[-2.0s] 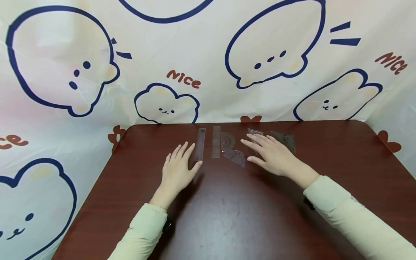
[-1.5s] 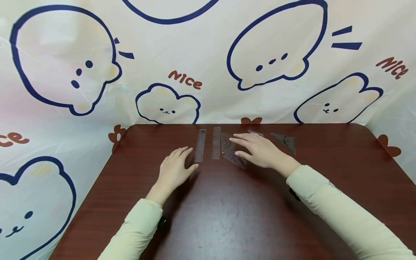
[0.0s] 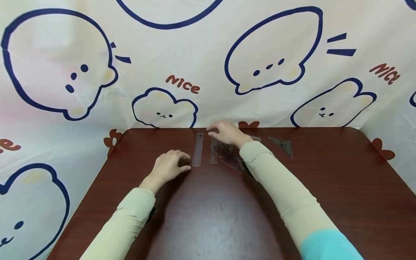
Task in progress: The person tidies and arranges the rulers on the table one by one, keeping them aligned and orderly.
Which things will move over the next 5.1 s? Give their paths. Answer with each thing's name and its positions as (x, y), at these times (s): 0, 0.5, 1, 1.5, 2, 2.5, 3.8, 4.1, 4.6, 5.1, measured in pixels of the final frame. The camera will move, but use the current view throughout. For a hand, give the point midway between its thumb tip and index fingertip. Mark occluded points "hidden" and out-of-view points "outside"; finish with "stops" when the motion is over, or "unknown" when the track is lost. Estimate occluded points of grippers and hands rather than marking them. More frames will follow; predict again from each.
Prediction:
right hand: (203, 132) (197, 131) (198, 132) (197, 135) (197, 135) (197, 135) (193, 128) stops

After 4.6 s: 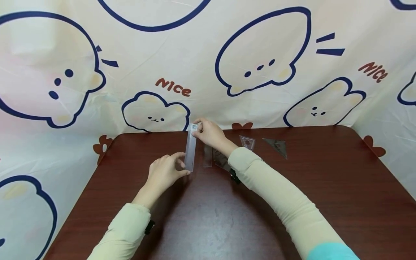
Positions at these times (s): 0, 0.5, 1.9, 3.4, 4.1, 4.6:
clear straight ruler with a square logo: (190, 147) (188, 149) (180, 169) (162, 185) (151, 187) (147, 190)
left hand: (184, 164) (180, 167) (169, 186) (149, 204) (138, 206) (136, 207)
right hand: (188, 129) (186, 129) (177, 147) (158, 162) (148, 165) (147, 168)

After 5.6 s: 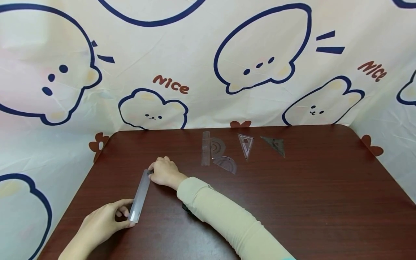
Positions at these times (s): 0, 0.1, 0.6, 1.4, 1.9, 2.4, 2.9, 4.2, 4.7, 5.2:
clear straight ruler with a square logo: (140, 196) (140, 196) (139, 197) (139, 187) stops
left hand: (132, 211) (132, 211) (132, 210) (143, 199) (152, 192) (162, 190) (174, 184) (197, 169) (198, 165) (200, 162)
right hand: (144, 173) (143, 173) (143, 173) (155, 163) (172, 154) (187, 150) (198, 148) (207, 141) stops

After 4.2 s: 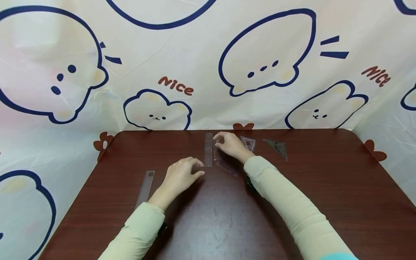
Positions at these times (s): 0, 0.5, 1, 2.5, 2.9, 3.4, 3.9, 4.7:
clear straight ruler with scale markings: (209, 149) (209, 149) (209, 149) (207, 144) (207, 143) (208, 143) stops
left hand: (200, 170) (201, 166) (203, 163) stops
right hand: (210, 142) (209, 142) (208, 140) (205, 135) (205, 134) (207, 133) (205, 129) (206, 127)

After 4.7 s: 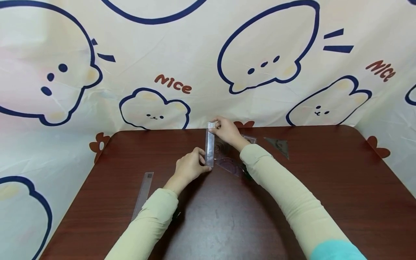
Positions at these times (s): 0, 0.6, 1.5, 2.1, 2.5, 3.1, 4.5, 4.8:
clear straight ruler with scale markings: (210, 145) (210, 147) (206, 154) (202, 161) (198, 166) (196, 173) (179, 186) (174, 189)
left hand: (204, 161) (203, 164) (197, 170) (193, 179) (189, 184) (186, 192) (172, 205) (167, 207)
right hand: (205, 126) (205, 128) (203, 132) (200, 139) (198, 144) (194, 151) (177, 164) (172, 166)

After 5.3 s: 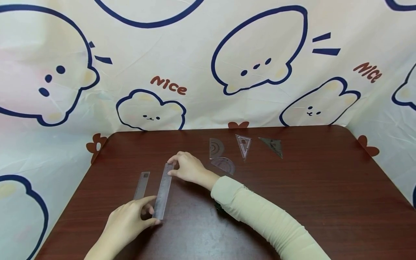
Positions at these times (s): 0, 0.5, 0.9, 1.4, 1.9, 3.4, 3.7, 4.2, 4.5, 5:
clear straight ruler with scale markings: (164, 191) (158, 195) (154, 198) (154, 199) (153, 199) (154, 199) (155, 199) (155, 197) stops
left hand: (155, 209) (150, 213) (146, 215) (145, 217) (146, 216) (142, 205) (146, 202) (147, 206) (146, 209) (151, 205)
right hand: (163, 169) (159, 173) (156, 175) (153, 176) (153, 177) (153, 178) (154, 178) (154, 179) (154, 177) (156, 176)

